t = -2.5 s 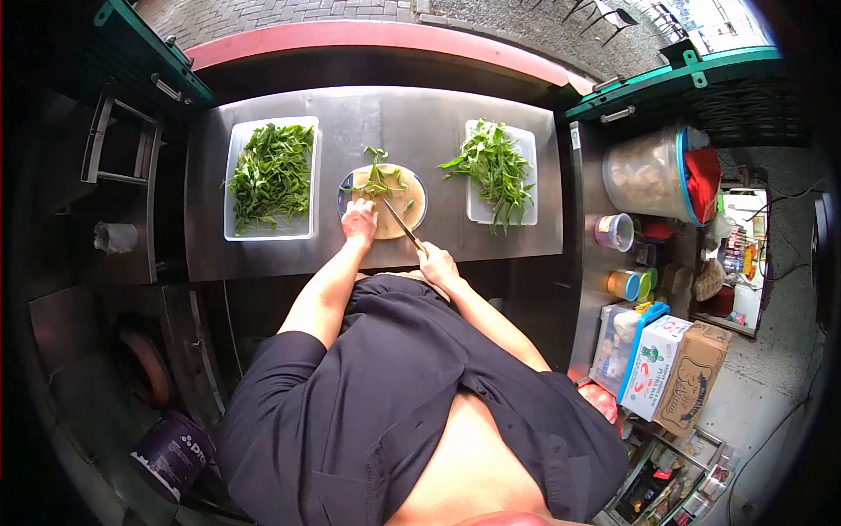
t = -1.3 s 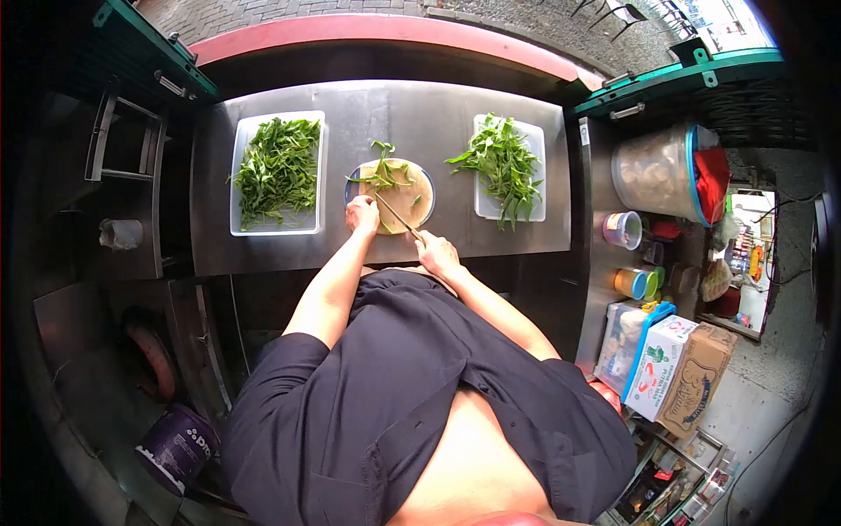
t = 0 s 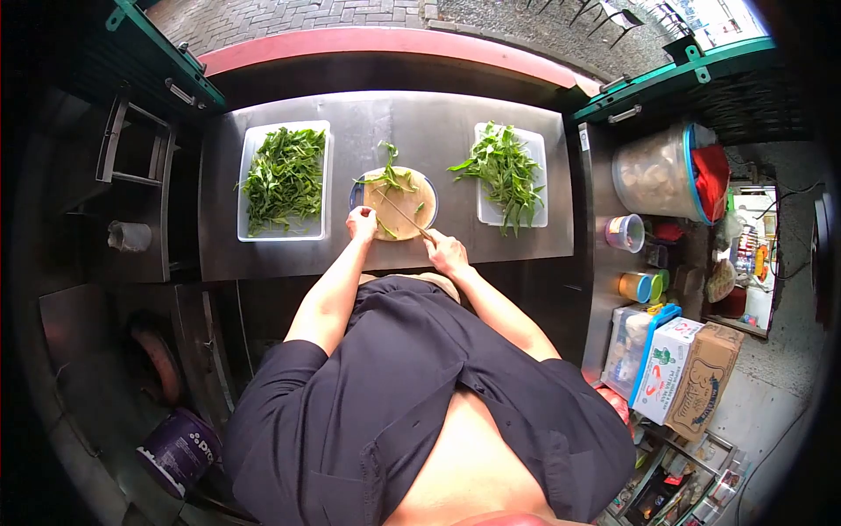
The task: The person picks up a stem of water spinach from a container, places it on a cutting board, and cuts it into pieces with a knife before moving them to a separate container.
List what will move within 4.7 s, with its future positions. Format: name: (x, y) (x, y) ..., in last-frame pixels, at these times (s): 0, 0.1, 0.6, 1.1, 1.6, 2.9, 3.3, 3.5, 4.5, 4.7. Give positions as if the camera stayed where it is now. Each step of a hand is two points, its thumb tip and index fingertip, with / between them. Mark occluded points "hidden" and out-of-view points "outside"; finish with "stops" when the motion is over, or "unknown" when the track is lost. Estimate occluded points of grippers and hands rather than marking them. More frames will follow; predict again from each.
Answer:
kitchen knife: (409, 218) (413, 219) (409, 225) (416, 235) (415, 240) (410, 237) (407, 234) stops
left hand: (373, 210)/(371, 212) (373, 211)/(371, 209) (372, 218)/(367, 212) (390, 234)/(393, 229) (393, 230)/(397, 230) (388, 229)/(387, 216) (380, 232)/(387, 213) (378, 232)/(385, 211) (376, 239)/(387, 211) (373, 240)/(385, 212)
right hand: (425, 240)/(427, 234) (429, 244)/(431, 237) (426, 252)/(427, 248) (431, 262)/(428, 258) (428, 271)/(426, 269) (426, 264)/(429, 265) (420, 257)/(423, 260) stops

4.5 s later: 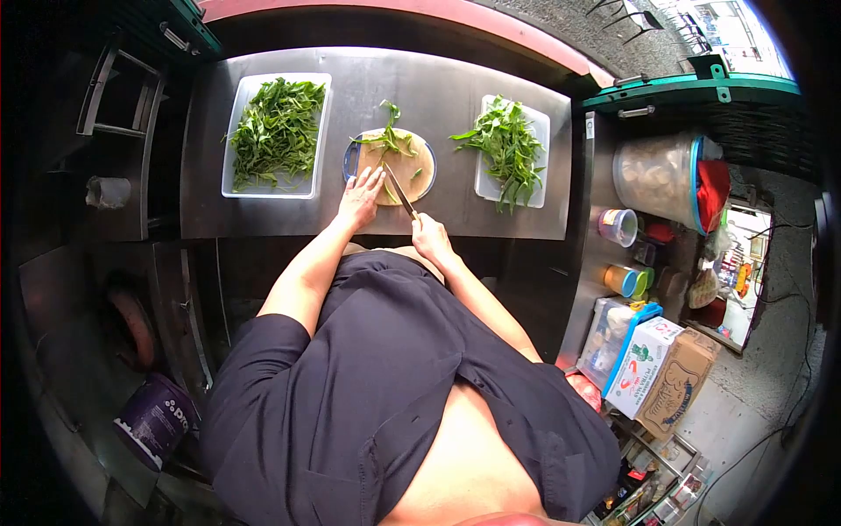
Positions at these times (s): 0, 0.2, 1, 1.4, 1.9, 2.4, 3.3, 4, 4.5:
water spinach stem: (389, 188) (388, 189) (385, 174) stops
right hand: (414, 219)/(418, 223) (412, 220)/(415, 224) (412, 215)/(416, 217) (416, 216)/(420, 218) (412, 217)/(416, 220) (413, 215)/(417, 217) (421, 214)/(424, 215) (424, 213)/(428, 216) (435, 222)/(439, 224)

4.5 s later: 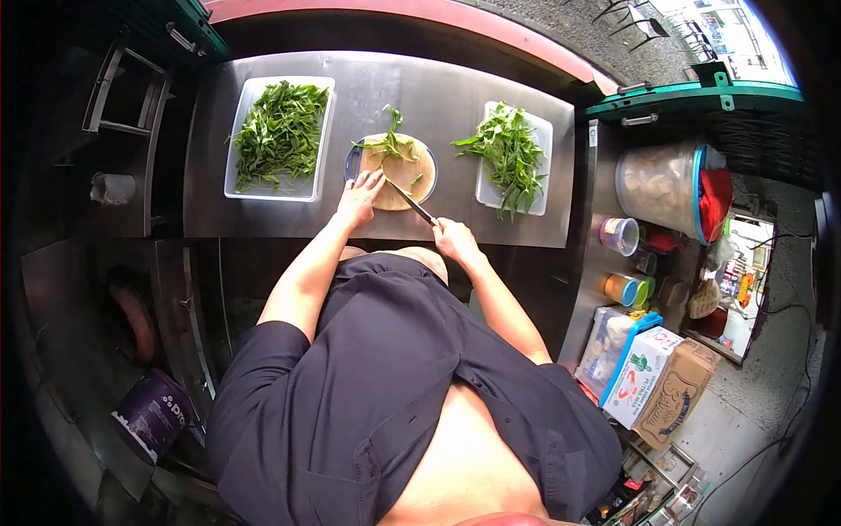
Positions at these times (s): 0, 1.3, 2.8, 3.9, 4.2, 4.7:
left hand: (364, 206)/(382, 176) (366, 202)/(388, 178) (366, 204)/(389, 180) (367, 210)/(397, 187) stops

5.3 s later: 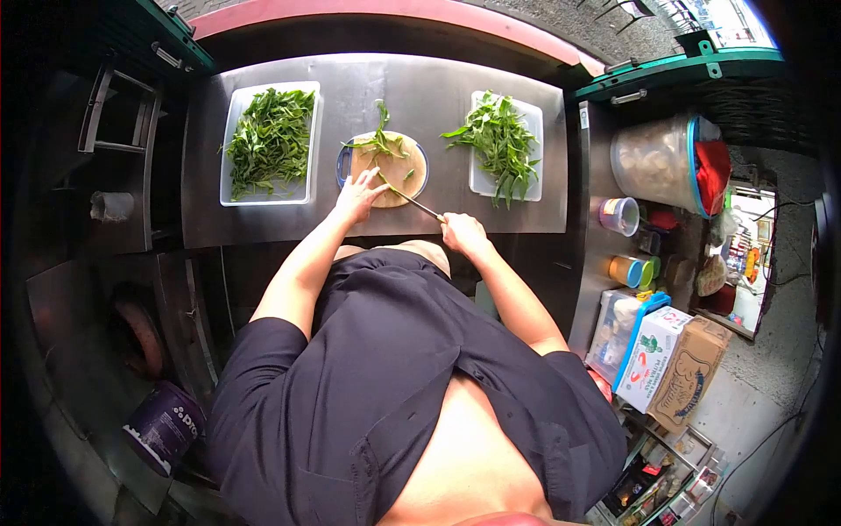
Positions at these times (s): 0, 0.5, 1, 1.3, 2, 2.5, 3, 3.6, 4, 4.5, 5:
kitchen knife: (419, 205) (423, 208) (424, 207) (425, 207) (430, 214) (423, 211) (414, 205) (400, 205) stops
left hand: (361, 210)/(389, 185) (364, 207)/(387, 184) (366, 205)/(388, 182) (365, 206)/(388, 183) (381, 189)/(385, 185) (378, 188)/(380, 183) (381, 177)/(378, 174) (385, 178)/(383, 177) (384, 177)/(384, 177) (383, 179)/(383, 179) (380, 184)/(383, 180)
right hand: (442, 226)/(447, 225) (449, 228)/(452, 228) (448, 226)/(451, 227) (448, 228)/(453, 227) (452, 240)/(454, 236) (439, 237)/(441, 235) (426, 234)/(428, 231) (408, 232)/(413, 227) stops

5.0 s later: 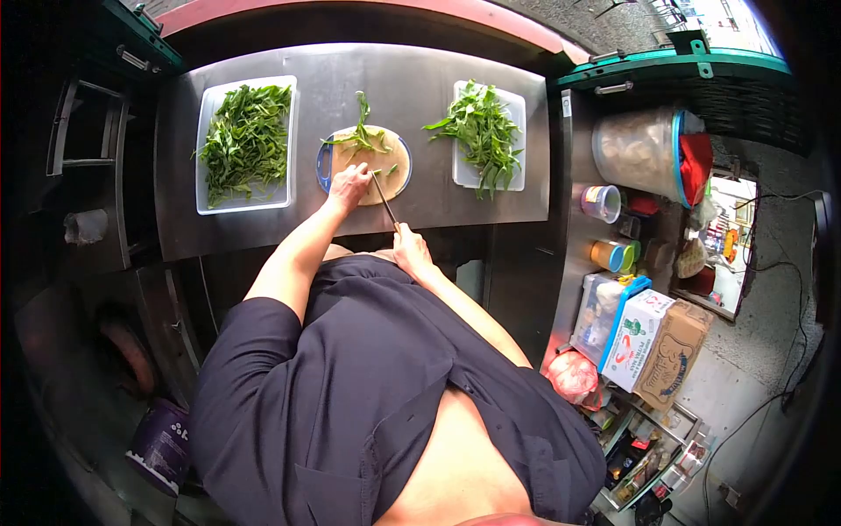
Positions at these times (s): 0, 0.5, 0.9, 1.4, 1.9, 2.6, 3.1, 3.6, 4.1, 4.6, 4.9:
kitchen knife: (386, 204) (388, 203) (384, 201) (386, 199) (387, 201) (395, 193) (381, 202) (381, 202) (382, 201) (393, 188) (383, 201)
right hand: (395, 233)/(401, 231) (397, 232)/(402, 230) (394, 231)/(397, 230) (396, 229)/(399, 229) (402, 233)/(404, 235) (404, 226)/(409, 225) (394, 231)/(399, 229) (393, 229)/(398, 230) (397, 231)/(402, 232) (404, 217)/(409, 216) (398, 230)/(400, 228)

